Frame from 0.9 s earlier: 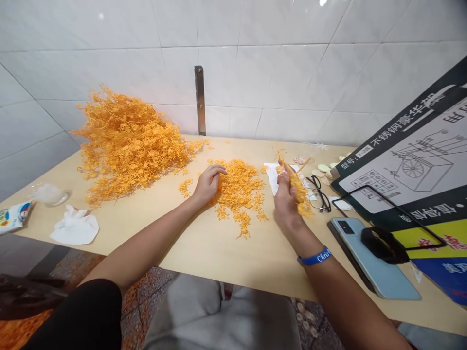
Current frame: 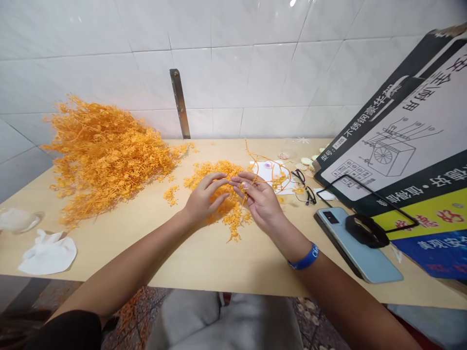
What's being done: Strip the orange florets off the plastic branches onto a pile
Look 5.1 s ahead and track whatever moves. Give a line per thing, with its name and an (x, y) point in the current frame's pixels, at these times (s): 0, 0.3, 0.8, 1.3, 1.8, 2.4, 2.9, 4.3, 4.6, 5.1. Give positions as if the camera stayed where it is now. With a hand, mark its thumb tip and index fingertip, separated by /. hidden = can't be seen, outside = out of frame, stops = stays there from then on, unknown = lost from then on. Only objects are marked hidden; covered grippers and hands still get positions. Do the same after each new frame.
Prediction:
orange plastic branch: (261, 175) (266, 182) (267, 181) (278, 184) (245, 208) (223, 228) (236, 229) (267, 188) (248, 201) (229, 199)
left hand: (225, 193)/(230, 182) (235, 201)/(241, 192) (209, 182)/(214, 179) (212, 178)/(216, 174) (233, 205)/(226, 187) (228, 201)/(229, 202) (233, 203)/(236, 202) (222, 188)/(227, 179) (218, 184)/(225, 177) (200, 163)/(202, 175)
right hand: (242, 181)/(241, 176) (235, 187)/(231, 184) (247, 178)/(239, 177) (253, 178)/(241, 177) (237, 191)/(231, 190) (226, 209)/(226, 180) (233, 198)/(220, 190) (250, 188)/(244, 191) (231, 211)/(225, 214) (225, 204)/(222, 213)

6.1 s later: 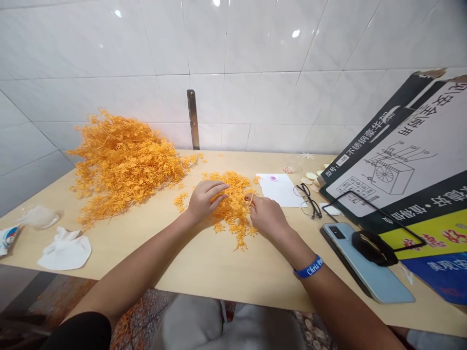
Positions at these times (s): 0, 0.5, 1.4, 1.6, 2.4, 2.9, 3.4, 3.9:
orange plastic branch: (245, 202) (231, 196) (264, 197) (261, 195) (260, 192) (251, 193) (265, 213) (277, 241)
left hand: (227, 194)/(229, 186) (211, 182)/(215, 184) (210, 182)/(211, 176) (213, 182)/(215, 178) (223, 189)/(228, 177) (237, 192)/(239, 195) (271, 234)/(260, 246) (287, 287)/(275, 310)
right hand: (253, 205)/(245, 200) (251, 210)/(245, 212) (263, 198)/(257, 199) (264, 195)/(256, 191) (261, 194)/(257, 181) (255, 196)/(251, 178) (271, 182)/(264, 178) (272, 183)/(263, 182)

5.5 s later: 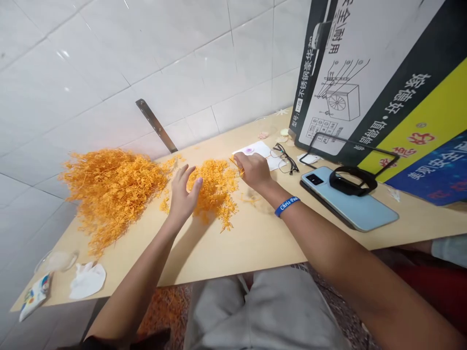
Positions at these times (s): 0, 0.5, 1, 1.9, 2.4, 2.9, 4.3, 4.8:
orange plastic branch: (239, 168) (224, 187) (250, 158) (247, 214) (157, 328) outside hidden hidden
left hand: (200, 178)/(197, 168) (223, 179)/(224, 194) (337, 342)/outside (196, 240)/(197, 223) unknown
right hand: (240, 160)/(236, 163) (239, 165)/(233, 165) (251, 152)/(248, 152) (227, 199)/(200, 172) (209, 304)/(183, 271) (243, 248)/(227, 238) (216, 215)/(219, 189) (221, 159)/(223, 155)

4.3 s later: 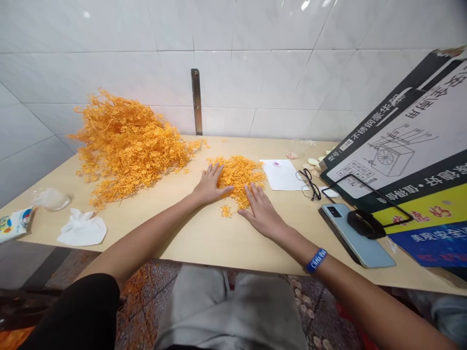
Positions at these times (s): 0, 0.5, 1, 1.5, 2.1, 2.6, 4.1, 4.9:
white paper with purple mark: (282, 174) (282, 174) (282, 174) (282, 174) (277, 166) (281, 166) (287, 169) (287, 169)
left hand: (233, 188)/(223, 167) (214, 157)/(217, 156) (213, 160)/(217, 161) (211, 159)/(216, 161) (210, 158)/(216, 160) (210, 158)/(216, 160) (210, 160)/(216, 163) (204, 157)/(208, 152)
right hand: (238, 210)/(245, 187) (252, 160)/(252, 157) (230, 140)/(227, 137) (250, 149)/(243, 148) (275, 160)/(273, 155) (281, 158)/(279, 157) (224, 150)/(223, 150) (200, 147)/(197, 145)

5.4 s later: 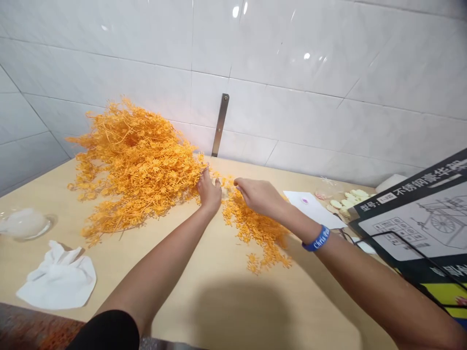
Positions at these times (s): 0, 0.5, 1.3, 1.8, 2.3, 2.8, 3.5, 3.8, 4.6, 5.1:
small orange floret sprig: hidden hidden (216, 195) (222, 206) (193, 311) (274, 224) (280, 227) (276, 217) (282, 223) (292, 221)
left hand: (215, 181)/(209, 166) (214, 184)/(213, 167) (210, 172)/(216, 180) unknown
right hand: (239, 188)/(235, 190) (239, 187)/(236, 190) (211, 215)/(216, 220) (223, 228)/(223, 231) (185, 308)/(184, 316) (266, 217)/(268, 213) (272, 224)/(273, 233) (285, 223)/(280, 237) (291, 219)/(283, 230) (298, 223)/(286, 234)

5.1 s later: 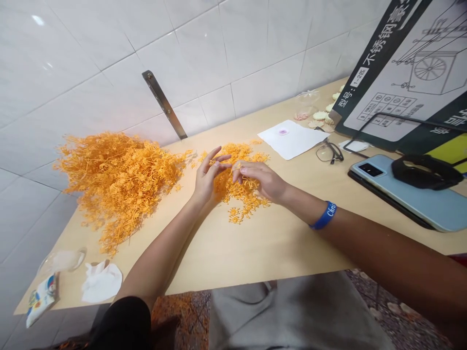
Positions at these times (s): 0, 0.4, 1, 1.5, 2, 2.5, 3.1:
small orange floret sprig: (235, 169) (239, 161) (227, 174) (228, 173) (223, 179) (237, 173) (231, 178)
left hand: (219, 159)/(221, 148) (225, 167)/(232, 153) (244, 186)/(235, 152) (227, 162)/(241, 167) (212, 153)/(218, 162) (222, 160)/(233, 157) (215, 161)/(216, 151)
right hand: (238, 169)/(236, 183) (240, 163)/(235, 162) (230, 174)/(235, 171) (230, 180)/(240, 190) (231, 185)/(240, 194) (235, 172)/(247, 181) (235, 176)/(235, 184)

